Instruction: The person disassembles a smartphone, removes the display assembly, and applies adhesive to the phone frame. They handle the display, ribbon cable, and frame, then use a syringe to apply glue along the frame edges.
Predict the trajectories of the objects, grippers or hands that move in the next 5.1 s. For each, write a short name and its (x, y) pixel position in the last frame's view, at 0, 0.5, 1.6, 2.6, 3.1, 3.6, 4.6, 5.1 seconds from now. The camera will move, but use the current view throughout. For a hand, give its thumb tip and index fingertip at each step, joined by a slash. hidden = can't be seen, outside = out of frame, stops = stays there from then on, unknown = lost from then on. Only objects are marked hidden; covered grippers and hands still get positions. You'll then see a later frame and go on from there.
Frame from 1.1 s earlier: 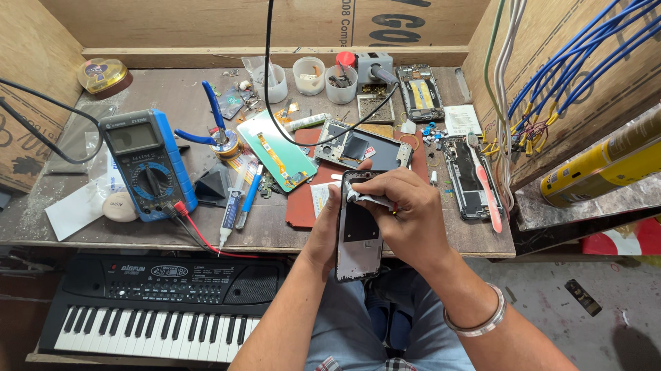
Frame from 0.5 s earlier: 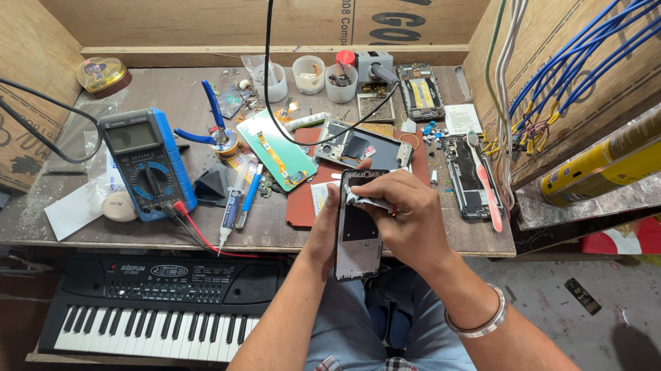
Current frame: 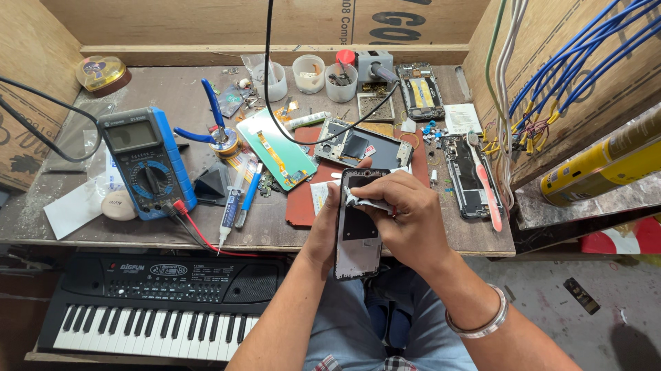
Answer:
crumpled white glue tube: (370, 204) (370, 206) (366, 212) (366, 216) (365, 218) (366, 221) (365, 227) (364, 231)
right hand: (364, 206)/(358, 190) (366, 208)/(358, 193) (363, 215)/(355, 198) (364, 219)/(355, 203) (365, 223)/(355, 206) (365, 225)/(355, 209) (368, 231)/(355, 215) (374, 236)/(355, 218)

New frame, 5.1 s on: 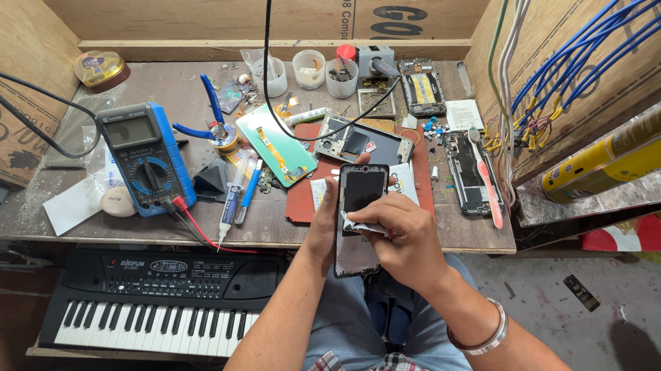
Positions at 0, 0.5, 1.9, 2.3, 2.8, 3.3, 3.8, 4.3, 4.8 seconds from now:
crumpled white glue tube: (365, 228) (364, 231) (364, 238) (363, 243) (363, 246) (363, 248) (363, 252) (363, 253) (364, 257)
right hand: (374, 233)/(355, 216) (371, 236)/(355, 219) (370, 244)/(354, 228) (370, 250)/(354, 233) (371, 252)/(354, 236) (371, 254)/(354, 239) (371, 258)/(353, 242) (371, 259)/(353, 243) (372, 263)/(355, 248)

